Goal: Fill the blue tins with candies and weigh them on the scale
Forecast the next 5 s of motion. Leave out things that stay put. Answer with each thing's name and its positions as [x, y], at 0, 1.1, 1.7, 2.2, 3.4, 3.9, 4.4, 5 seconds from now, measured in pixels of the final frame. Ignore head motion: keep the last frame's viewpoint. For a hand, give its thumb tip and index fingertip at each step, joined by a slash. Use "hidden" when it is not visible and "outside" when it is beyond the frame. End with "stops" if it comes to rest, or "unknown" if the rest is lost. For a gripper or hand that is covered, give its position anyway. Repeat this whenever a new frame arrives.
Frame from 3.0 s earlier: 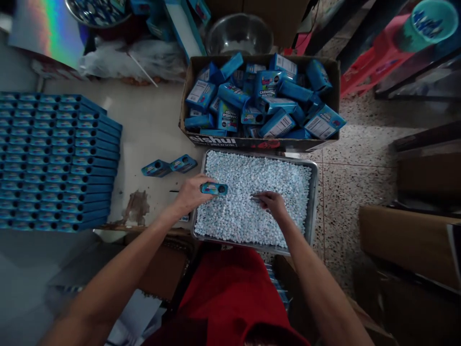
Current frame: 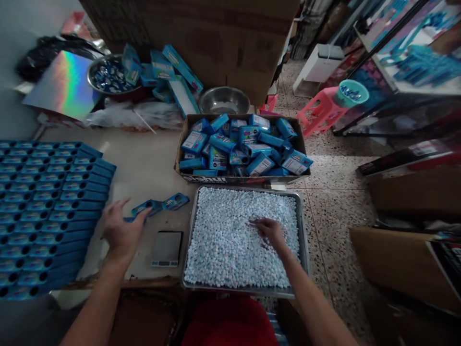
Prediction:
narrow metal scoop: [254, 223] [243, 224] [283, 242] [237, 234] [260, 238] [245, 241] [234, 236] [232, 238]
blue candy tin: hidden [213, 225] [201, 228] [196, 232] [211, 231] [197, 234] [207, 234] [209, 235]
right hand: [257, 223]/[259, 227] [258, 224]/[258, 223] [294, 243]/[295, 243] [252, 233]/[253, 234] [282, 245]/[278, 241] [245, 238]/[246, 239] [254, 233]/[252, 231] [253, 236]/[247, 235]

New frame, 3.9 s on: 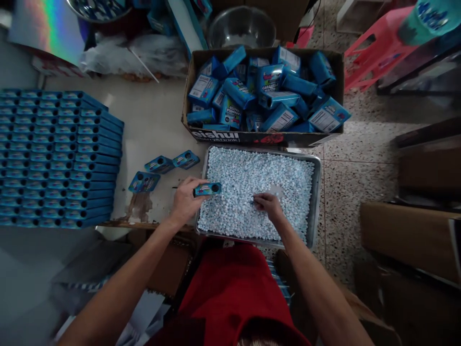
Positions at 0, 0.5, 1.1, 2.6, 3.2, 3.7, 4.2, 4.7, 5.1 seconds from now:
narrow metal scoop: [254, 201] [244, 192] [243, 192] [276, 194] [255, 186] [256, 196] [252, 190] [264, 195] [309, 179]
blue candy tin: [207, 189] [217, 190] [220, 191] [174, 179] [167, 173] stops
blue candy tin: [202, 117] [202, 117] [202, 117] [202, 117] [206, 109] [210, 160] [224, 181] [240, 201] [236, 187]
left hand: [209, 194]/[211, 183] [214, 194]/[219, 185] [218, 197]/[222, 187] [173, 184]/[169, 174] [203, 122]/[210, 111] [201, 151]/[200, 153] [218, 183]/[216, 181] [239, 210]/[244, 197] [238, 192]/[239, 182]
right hand: [254, 197]/[255, 199] [266, 191]/[264, 190] [266, 192]/[259, 191] [297, 200]/[295, 199] [256, 184]/[258, 189] [275, 199]/[271, 198] [268, 190]/[266, 189] [281, 194]/[271, 196] [335, 183]/[326, 180]

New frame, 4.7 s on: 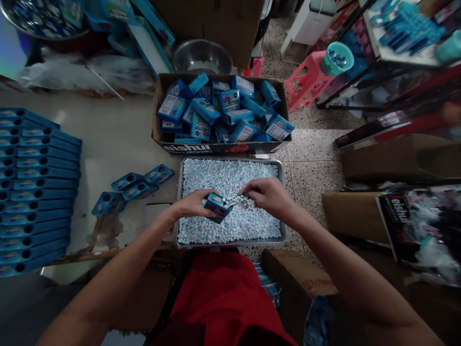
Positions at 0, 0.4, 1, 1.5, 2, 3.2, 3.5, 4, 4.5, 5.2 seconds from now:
narrow metal scoop: [236, 197] [272, 179] [232, 182] [219, 188] [214, 196] [229, 204] [227, 194] [216, 196] [258, 195] [216, 200]
blue candy tin: [218, 207] [213, 194] [187, 193] [192, 195] [192, 202] [189, 190] [196, 193] [197, 200] [192, 204] [188, 204]
left hand: [217, 215]/[220, 203] [214, 199]/[214, 189] [192, 197]/[187, 188] [192, 201]/[190, 190] [193, 208]/[192, 197] [193, 195]/[190, 187] [196, 198]/[196, 189] [195, 206]/[196, 196] [193, 210]/[189, 200] [187, 211]/[188, 199]
right hand: [249, 195]/[242, 198] [290, 180]/[284, 179] [235, 181]/[237, 182] [234, 183]/[234, 182] [233, 191]/[227, 191] [236, 202]/[236, 203] [244, 192]/[243, 191] [234, 192]/[228, 193] [264, 195]/[265, 195] [234, 197]/[233, 196]

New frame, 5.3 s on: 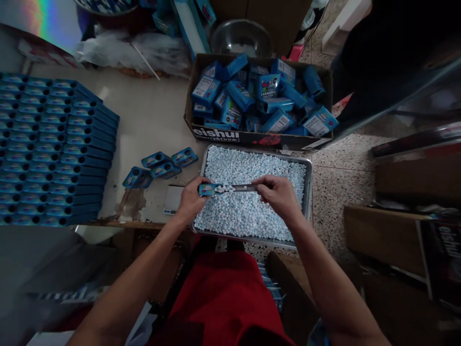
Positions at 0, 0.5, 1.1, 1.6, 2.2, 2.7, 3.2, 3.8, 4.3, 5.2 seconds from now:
narrow metal scoop: [239, 187] [255, 190] [264, 196] [252, 195] [267, 180] [252, 179] [261, 186] [244, 179] [246, 181] [244, 187]
blue candy tin: [209, 189] [198, 180] [158, 140] [154, 141] stops
blue candy tin: [240, 96] [240, 96] [240, 96] [235, 87] [229, 170] [226, 180] [207, 181] [215, 181] [218, 183] [217, 185]
left hand: [207, 196]/[211, 185] [200, 184]/[193, 171] [169, 126]/[165, 112] [248, 98]/[238, 85] [220, 173]/[231, 164] [220, 183]/[231, 175] [207, 186]/[209, 176] [210, 185]/[217, 176] [213, 187]/[219, 178] [210, 189]/[218, 181]
right hand: [258, 187]/[253, 185] [269, 197]/[268, 197] [274, 197]/[273, 201] [267, 196]/[264, 198] [292, 181]/[288, 181] [272, 180]/[265, 179] [269, 186]/[269, 188] [264, 176]/[263, 177] [272, 182]/[266, 181] [267, 186]/[265, 185]

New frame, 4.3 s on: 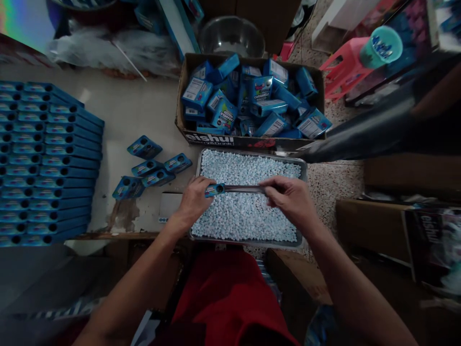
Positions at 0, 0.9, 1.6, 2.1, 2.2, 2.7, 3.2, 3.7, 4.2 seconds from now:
narrow metal scoop: [243, 188] [241, 194] [273, 188] [249, 198] [244, 197] [227, 199] [240, 198] [246, 198] [267, 191]
blue candy tin: [215, 190] [212, 192] [205, 192] [206, 196] [210, 196] [204, 196] [127, 114] [142, 129] [142, 129]
blue candy tin: [224, 115] [224, 115] [224, 115] [224, 115] [224, 115] [224, 115] [224, 115] [223, 115] [215, 160]
left hand: [209, 194]/[215, 185] [207, 196]/[214, 188] [208, 199]/[208, 188] [206, 202]/[209, 192] [206, 202]/[211, 192] [204, 203]/[205, 192] [133, 119]/[115, 106] [221, 124]/[213, 109] [218, 164]/[216, 136]
right hand: [270, 189]/[263, 188] [264, 193]/[262, 191] [285, 191]/[282, 190] [267, 197]/[266, 196] [264, 195]/[262, 194] [245, 202]/[235, 200] unknown

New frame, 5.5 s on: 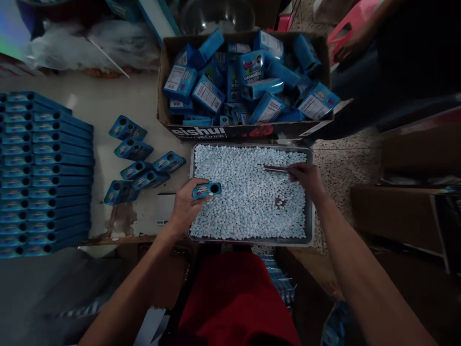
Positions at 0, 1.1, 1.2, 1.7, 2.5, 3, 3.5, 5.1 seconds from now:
narrow metal scoop: [277, 169] [243, 197] [245, 196] [247, 191] [238, 199] [273, 193] [248, 191] [254, 198]
blue candy tin: [207, 190] [214, 202] [215, 201] [202, 199] [207, 200] [208, 200] [203, 195] [194, 196]
left hand: [209, 196]/[207, 185] [217, 206]/[217, 195] [218, 207]/[217, 195] [209, 206]/[202, 194] [208, 208]/[208, 196] [211, 208]/[208, 196] [209, 203]/[203, 191] [200, 204]/[194, 191]
right hand: [287, 170]/[288, 170] [266, 193]/[258, 193] [274, 191]/[267, 191] [253, 191]/[253, 192] [264, 195]/[255, 193] [297, 197]/[293, 194] [259, 187]/[260, 190] [258, 194]/[259, 198]

